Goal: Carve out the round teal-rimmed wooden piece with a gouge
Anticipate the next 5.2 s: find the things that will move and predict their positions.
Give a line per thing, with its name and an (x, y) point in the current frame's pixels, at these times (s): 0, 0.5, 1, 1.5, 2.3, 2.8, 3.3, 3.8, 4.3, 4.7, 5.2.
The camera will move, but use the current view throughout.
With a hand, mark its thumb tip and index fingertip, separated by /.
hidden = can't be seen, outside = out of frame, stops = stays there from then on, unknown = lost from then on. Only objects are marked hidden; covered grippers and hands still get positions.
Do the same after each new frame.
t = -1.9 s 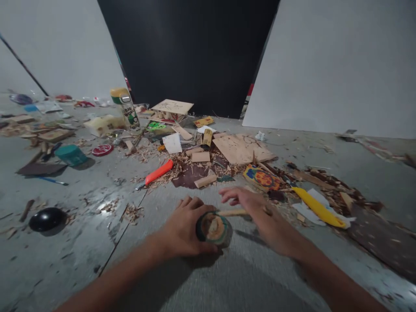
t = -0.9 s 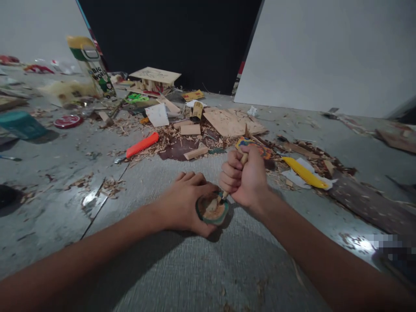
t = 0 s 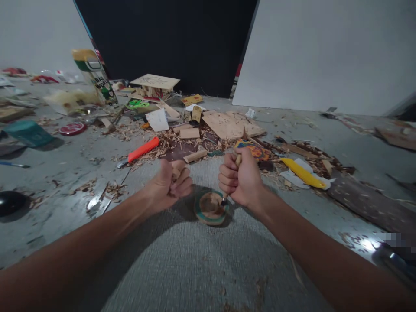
round teal-rimmed wooden piece: (211, 206) (211, 206) (211, 206) (211, 206) (219, 205) (214, 204) (212, 198) stops
wooden-handled gouge: (233, 176) (234, 175) (217, 204) (228, 189) (250, 168) (243, 173) (245, 171) (249, 174) (248, 173) (255, 172) (251, 169)
small rectangular wooden block: (176, 175) (179, 196) (245, 171) stops
left hand: (174, 156)/(172, 180) (171, 146)/(166, 198) (179, 157)/(220, 210) (180, 140)/(222, 173) (224, 228)/(224, 181) (215, 223)/(219, 191) (208, 215)/(225, 185) (210, 215)/(223, 184) (209, 215)/(224, 184) (206, 213)/(224, 184) (207, 212)/(222, 184)
right hand: (231, 150)/(240, 166) (227, 148)/(232, 168) (191, 201)/(180, 206) (196, 183)/(196, 187) (248, 133)/(265, 166) (243, 147)/(254, 170) (250, 144)/(259, 166) (258, 145)/(260, 174) (257, 143)/(262, 172) (258, 141)/(265, 173) (253, 137)/(264, 170)

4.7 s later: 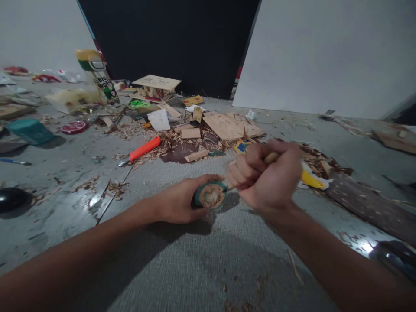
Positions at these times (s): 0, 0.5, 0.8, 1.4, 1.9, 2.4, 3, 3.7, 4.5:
round teal-rimmed wooden piece: (211, 195) (211, 195) (212, 193) (212, 196) (201, 173) (222, 198) (216, 184) (216, 190) (213, 189)
wooden-handled gouge: (254, 170) (250, 167) (252, 169) (242, 181) (223, 179) (251, 216) (238, 203) (235, 207) (232, 208)
left hand: (206, 211)/(223, 182) (207, 210)/(221, 182) (208, 209)/(220, 182) (212, 220)/(219, 182) (210, 196)/(210, 160) (220, 178)/(228, 189) (213, 165)/(227, 172) (218, 169)/(233, 180) (216, 169)/(230, 180)
right hand: (257, 139)/(264, 170) (253, 135)/(263, 167) (250, 139)/(256, 170) (253, 154)/(254, 184) (228, 164)/(225, 190) (255, 226)/(237, 215) (246, 210)/(225, 196) (239, 209)/(221, 201) (232, 210)/(216, 203)

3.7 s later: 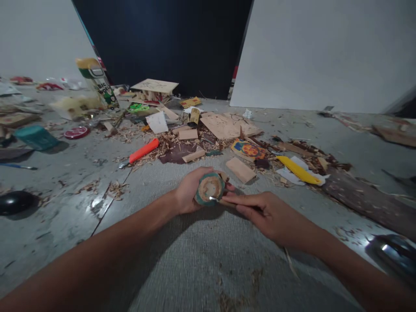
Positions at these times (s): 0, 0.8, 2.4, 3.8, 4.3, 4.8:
wooden-handled gouge: (231, 205) (228, 206) (224, 205) (238, 191) (237, 199) (234, 205)
left hand: (213, 168)/(229, 179) (212, 168)/(225, 178) (209, 167)/(221, 171) (213, 167)/(225, 176) (214, 171)/(231, 178) (216, 173)/(230, 182)
right hand: (235, 206)/(217, 199) (228, 207)/(213, 201) (228, 203)/(213, 198) (236, 198)/(224, 189) (241, 196)/(225, 193) (242, 216)/(218, 196)

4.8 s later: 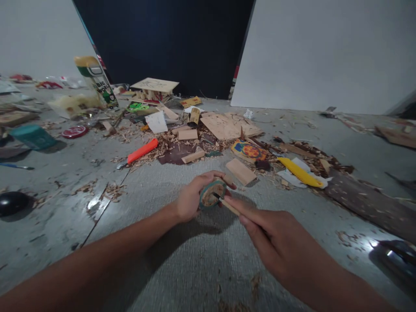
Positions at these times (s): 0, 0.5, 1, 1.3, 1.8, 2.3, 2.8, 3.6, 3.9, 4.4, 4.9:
wooden-handled gouge: (234, 210) (236, 210) (239, 214) (238, 215) (240, 201) (236, 211) (234, 216) (238, 208) (235, 209) (238, 216) (235, 218)
left hand: (216, 176)/(230, 185) (219, 176)/(231, 187) (221, 179)/(229, 190) (220, 182)/(227, 192) (213, 175)/(224, 182) (217, 178)/(227, 186) (219, 181)/(226, 191) (212, 176)/(224, 184) (213, 178)/(225, 185) (220, 184)/(227, 193) (221, 183)/(227, 192)
right hand: (241, 221)/(218, 200) (240, 219)/(217, 196) (239, 216)/(219, 202) (236, 221)/(216, 206) (239, 203)/(222, 192) (239, 215)/(219, 201) (238, 225)/(216, 205) (240, 209)/(221, 196) (237, 212)/(220, 198) (240, 222)/(218, 206) (234, 222)/(216, 204)

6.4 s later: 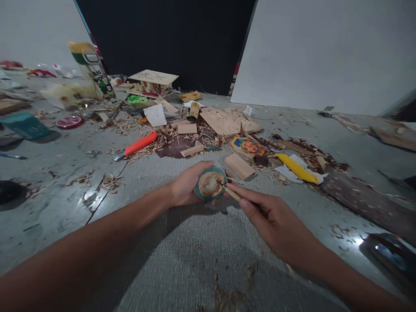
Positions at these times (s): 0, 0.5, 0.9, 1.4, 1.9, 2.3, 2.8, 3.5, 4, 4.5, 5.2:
wooden-handled gouge: (235, 196) (235, 201) (234, 200) (237, 199) (233, 205) (231, 204) (238, 195) (243, 196) (241, 192) (241, 201) (240, 194)
left hand: (214, 164)/(233, 178) (217, 169)/(230, 182) (219, 171)/(230, 180) (215, 171)/(228, 177) (220, 177)/(229, 184) (217, 173)/(226, 180) (215, 170)/(227, 176) (222, 169)/(234, 177) (217, 168)/(232, 175) (222, 172)/(231, 180) (213, 163)/(231, 168)
right hand: (240, 200)/(222, 186) (239, 204)/(221, 189) (237, 204)/(219, 188) (240, 205)/(222, 189) (238, 213)/(219, 192) (236, 212)/(218, 191) (241, 197)/(223, 186) (251, 203)/(231, 186) (248, 200)/(230, 188) (241, 196)/(225, 194) (253, 204)/(231, 185)

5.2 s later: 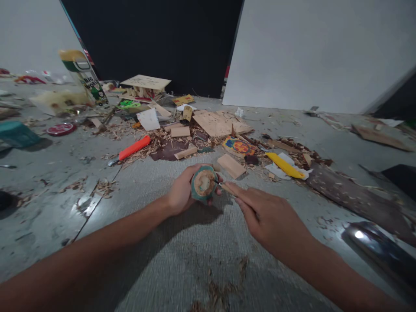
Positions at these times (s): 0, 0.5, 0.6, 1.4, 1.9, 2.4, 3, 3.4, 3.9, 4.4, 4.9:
round teal-rimmed wooden piece: (204, 183) (205, 187) (205, 186) (205, 186) (206, 186) (203, 186) (207, 185) (212, 189) (208, 185) (206, 187) (201, 180)
wooden-handled gouge: (231, 192) (232, 199) (231, 197) (228, 191) (228, 193) (232, 187) (236, 199) (239, 202) (235, 199) (233, 196) (230, 204)
left hand: (204, 164)/(221, 168) (208, 168)/(220, 174) (208, 169)/(220, 174) (207, 168)/(218, 173) (209, 169)/(220, 174) (203, 167)/(223, 171) (206, 166)/(229, 176) (215, 171)/(228, 182) (208, 168)/(221, 176) (206, 167)/(218, 172) (195, 163)/(212, 167)
right hand: (242, 201)/(222, 184) (233, 195)/(216, 192) (232, 197)/(218, 190) (234, 201)/(218, 185) (231, 200)/(217, 186) (240, 196)/(222, 184) (252, 209)/(227, 190) (252, 211)/(229, 196) (234, 198)/(218, 193) (243, 209)/(221, 192) (239, 209)/(217, 194)

